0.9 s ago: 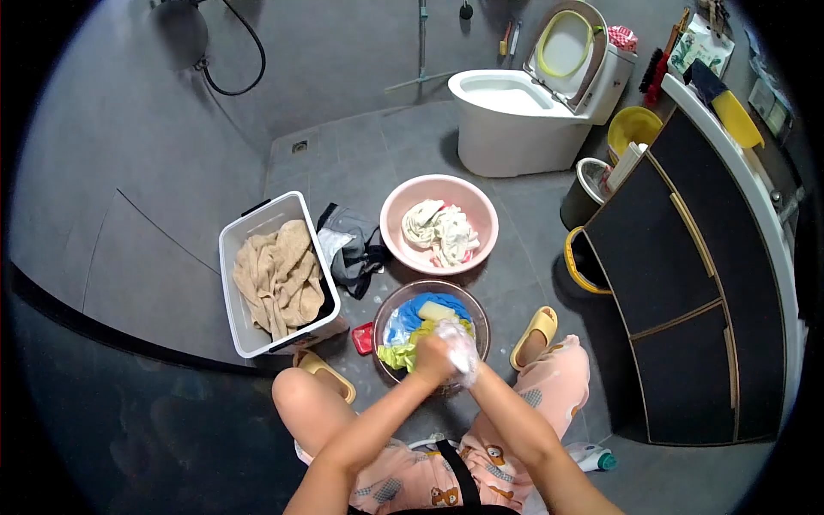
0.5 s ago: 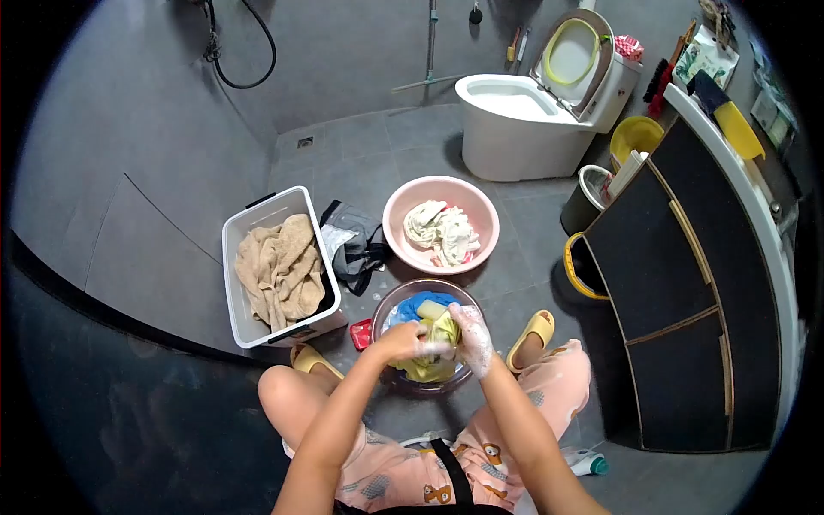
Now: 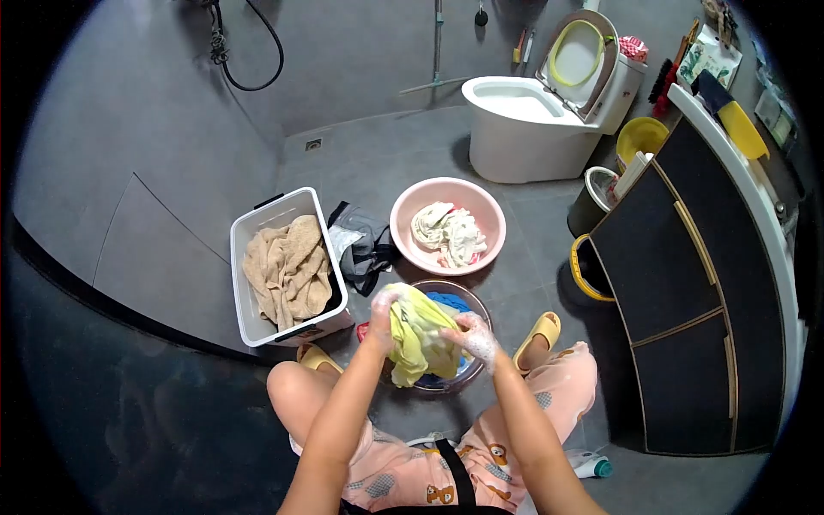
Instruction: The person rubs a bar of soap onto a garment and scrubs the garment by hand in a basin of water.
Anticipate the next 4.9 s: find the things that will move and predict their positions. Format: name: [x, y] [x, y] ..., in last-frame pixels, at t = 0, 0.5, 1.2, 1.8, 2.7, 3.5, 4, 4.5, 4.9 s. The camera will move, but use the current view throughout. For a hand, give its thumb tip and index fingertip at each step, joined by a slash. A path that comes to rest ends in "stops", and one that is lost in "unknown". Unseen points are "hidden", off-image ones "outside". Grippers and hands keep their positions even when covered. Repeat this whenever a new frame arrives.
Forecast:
yellow-green garment: [420, 335] [424, 339] [434, 347] [419, 326] [439, 338] [428, 334] [440, 339] [433, 325] [440, 340]
left hand: [395, 293]/[405, 290] [474, 340]/[464, 343] [450, 349]/[437, 348] [391, 300]/[386, 292] [446, 337]/[442, 328] [466, 334]/[456, 339] [459, 332]/[449, 326] [422, 301]/[418, 286] [445, 309]/[437, 319]
right hand: [443, 332]/[442, 330] [459, 312]/[447, 320] [459, 302]/[451, 310] [444, 325]/[443, 313] [466, 301]/[454, 305] [452, 311]/[439, 315] [462, 296]/[457, 315] [458, 308]/[443, 307] [446, 321]/[436, 326]

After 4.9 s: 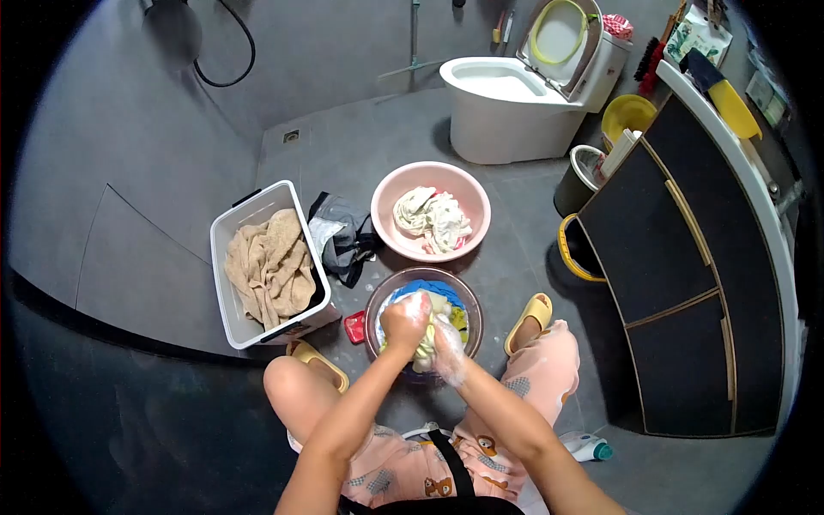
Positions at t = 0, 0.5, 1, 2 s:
yellow-green garment: [426, 332] [412, 336] [398, 313] [423, 328]
left hand: [429, 300]/[422, 310] [427, 305]/[425, 298] [372, 278]/[368, 264] [431, 295]/[419, 292]
right hand: [432, 312]/[421, 317] [437, 298]/[425, 301] [427, 321]/[429, 319] [438, 296]/[422, 295]

